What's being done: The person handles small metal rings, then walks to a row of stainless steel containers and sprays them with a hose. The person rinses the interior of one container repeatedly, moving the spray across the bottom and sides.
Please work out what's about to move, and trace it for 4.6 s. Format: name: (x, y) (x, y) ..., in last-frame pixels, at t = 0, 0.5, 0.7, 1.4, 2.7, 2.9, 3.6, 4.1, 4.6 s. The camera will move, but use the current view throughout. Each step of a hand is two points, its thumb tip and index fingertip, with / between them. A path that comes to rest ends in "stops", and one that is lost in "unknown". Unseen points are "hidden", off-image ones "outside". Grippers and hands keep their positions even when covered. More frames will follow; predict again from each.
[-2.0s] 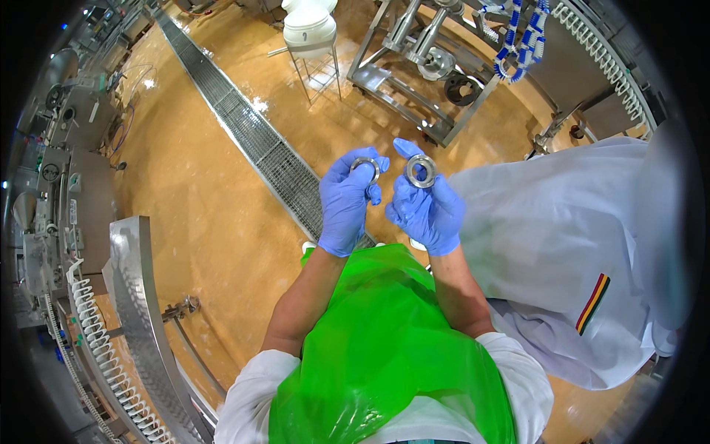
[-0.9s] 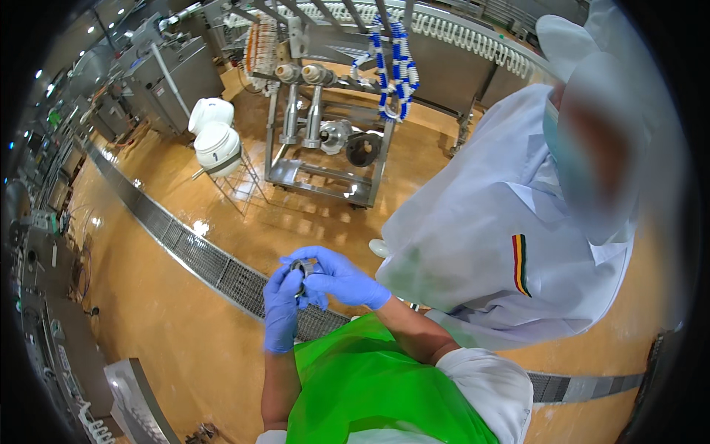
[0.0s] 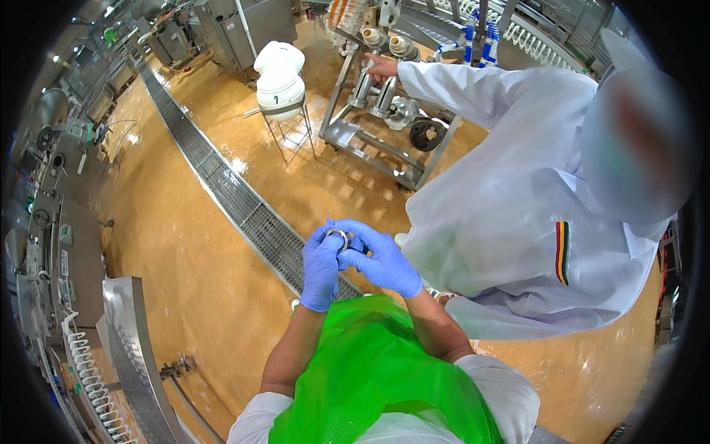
small steel ring: (341, 239) (332, 247) (327, 246) (309, 237) (341, 251) (338, 251) (334, 252) (334, 250) (345, 259)
small steel ring: (336, 241) (341, 229) (333, 225) (310, 219) (369, 232) (368, 236) (366, 238) (361, 237) (368, 234)
left hand: (338, 234)/(345, 231) (329, 226)/(346, 227) (317, 223)/(334, 223) (296, 219)/(317, 218) (333, 260)/(345, 229) (323, 254)/(344, 234) (314, 244)/(348, 238) (318, 247)/(345, 236) (339, 251)/(356, 237)
right hand: (345, 256)/(337, 225) (348, 244)/(343, 211) (342, 238)/(336, 203) (330, 224)/(333, 177) (359, 249)/(370, 219) (360, 253)/(371, 223) (356, 256)/(367, 224) (354, 255)/(364, 223) (358, 247)/(376, 222)

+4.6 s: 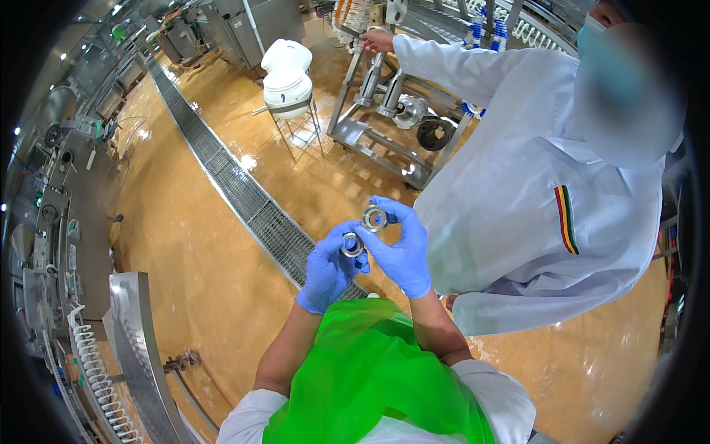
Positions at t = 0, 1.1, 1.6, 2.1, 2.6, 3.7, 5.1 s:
small steel ring: (351, 244) hidden hidden (320, 258) (320, 263) (311, 259) hidden
small steel ring: (374, 218) (356, 232) (366, 221) (345, 249) (344, 259) (331, 258) (316, 242)
left hand: (345, 235)/(362, 223) (353, 225)/(357, 217) (358, 219)/(364, 211) (339, 250)/(339, 230) (336, 251)/(336, 239) (332, 250)/(332, 244) (314, 240)/(320, 234)
right hand: (363, 231)/(382, 206) (347, 247)/(368, 231) (356, 237)/(379, 220) (340, 265)/(356, 230) (338, 275)/(363, 246) (326, 275)/(339, 244) (309, 255)/(315, 239)

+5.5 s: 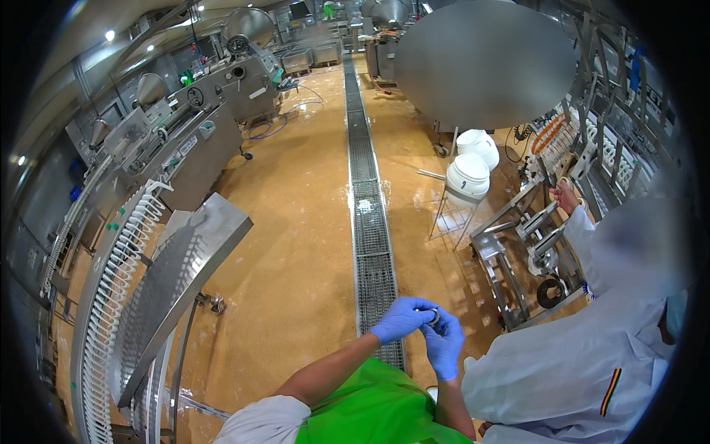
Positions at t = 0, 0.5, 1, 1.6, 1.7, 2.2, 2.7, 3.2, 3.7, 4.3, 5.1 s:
small steel ring: hidden hidden hidden hidden hidden hidden hidden hidden (426, 320) (436, 332) (428, 323)
small steel ring: (432, 316) (421, 340) (421, 349) (377, 340) (376, 333) (355, 313) (362, 295) (376, 301) (451, 304) (450, 320) (441, 312)
left hand: (432, 315)/(435, 311) (418, 335)/(418, 331) (413, 347)/(413, 341) (376, 337)/(381, 338) (374, 333)/(379, 334) (360, 313)/(369, 314) (362, 294)/(373, 296) (377, 295)/(386, 299) (431, 296)/(445, 303) (441, 317)/(448, 309) (433, 307)/(441, 303)
right hand: (422, 326)/(433, 312) (414, 348)/(420, 327) (413, 359)/(417, 338) (375, 350)/(379, 329) (374, 344)/(377, 322) (353, 320)/(351, 299) (360, 305)/(364, 284) (371, 305)/(377, 286) (435, 308)/(456, 291) (454, 320)/(457, 312) (444, 310)/(448, 311)

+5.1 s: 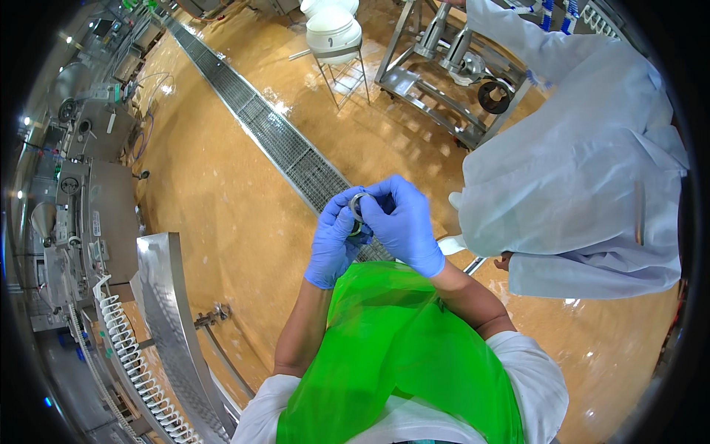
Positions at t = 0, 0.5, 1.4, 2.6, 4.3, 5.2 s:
small steel ring: (355, 228) (356, 223) (345, 225) (337, 217) (353, 234) (333, 217)
small steel ring: (362, 206) (362, 205) (353, 205) (348, 196) (360, 213) (337, 197)
left hand: (346, 209)/(358, 192) (345, 203)/(361, 184) (331, 203)/(347, 186) (330, 196)/(346, 188) (343, 205)/(363, 202) (322, 190)/(342, 186)
right hand: (362, 203)/(371, 199) (360, 203)/(360, 201) (352, 203)/(351, 206) (346, 194)/(349, 202) (357, 212)/(357, 219) (335, 190)/(338, 202)

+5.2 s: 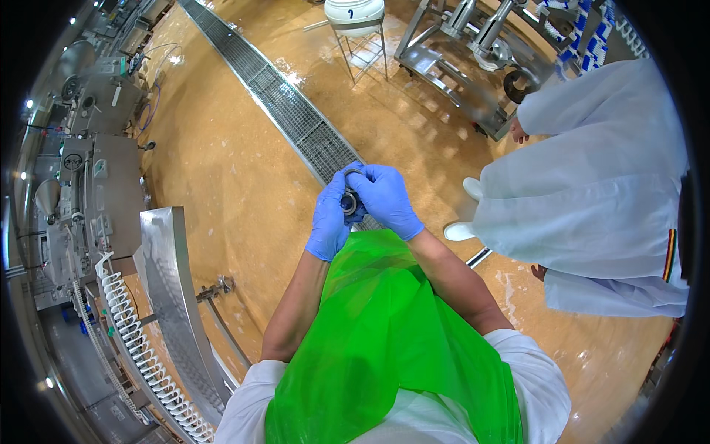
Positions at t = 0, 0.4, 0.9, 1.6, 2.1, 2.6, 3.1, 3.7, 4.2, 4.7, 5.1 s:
small steel ring: (348, 203) (306, 188) (257, 172) (168, 157) (157, 135) (141, 113) (125, 108) (115, 107) (111, 115) (105, 134) (105, 136)
small steel ring: (354, 181) (310, 167) (249, 153) (165, 147) (151, 129) (135, 106) (117, 98) (111, 95) (106, 99) (102, 111) (98, 116)
left hand: (337, 173)/(359, 170) (294, 162)/(315, 160) (242, 153)/(256, 143) (160, 150)/(169, 143) (150, 131)/(155, 126) (138, 108)/(141, 104) (122, 105)/(126, 102) (113, 109)/(115, 108) (111, 114)/(112, 116) (106, 131)/(105, 136) (105, 134)/(105, 138)
right hand: (352, 174)/(354, 186) (307, 163)/(311, 173) (249, 152)/(252, 160) (167, 148)/(174, 151) (151, 131)/(157, 129) (135, 108)/(136, 105) (118, 101)/(118, 101) (111, 99)/(112, 97) (107, 100)/(108, 100) (103, 110)/(102, 113) (100, 115)/(98, 118)

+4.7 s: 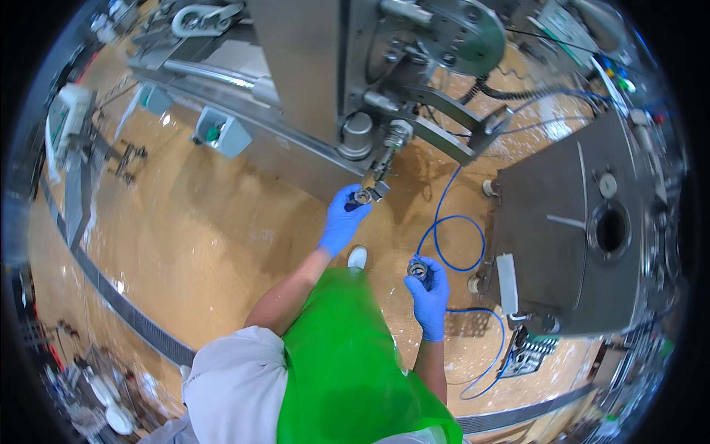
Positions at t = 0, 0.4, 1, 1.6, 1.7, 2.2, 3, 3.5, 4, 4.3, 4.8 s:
small steel ring: (362, 198) (366, 189) (376, 160) (376, 168) (376, 168) (376, 168) (376, 168) (376, 168) (376, 168) (376, 168) hidden
small steel ring: (418, 271) (457, 236) (463, 210) (389, 204) (381, 199) (366, 183) (368, 175) (369, 177) (369, 177) (369, 177) hidden
left hand: (366, 208)/(356, 190) (377, 194)/(363, 182) (390, 164)/(365, 144) (394, 215)/(385, 194) (389, 208)/(379, 190) (373, 195)/(359, 177) (378, 178)/(357, 162) (378, 202)/(373, 206) (342, 269)/(333, 268) (355, 244)/(348, 242) (396, 287)/(390, 282)
right hand: (408, 281)/(422, 261) (448, 244)/(457, 224) (456, 217)/(457, 201) (391, 208)/(386, 196) (383, 207)/(378, 195) (373, 189)/(368, 181) (439, 255)/(441, 252) (446, 291)/(447, 297) (422, 311)/(424, 312) (420, 335)/(418, 336) (372, 369)/(369, 368)

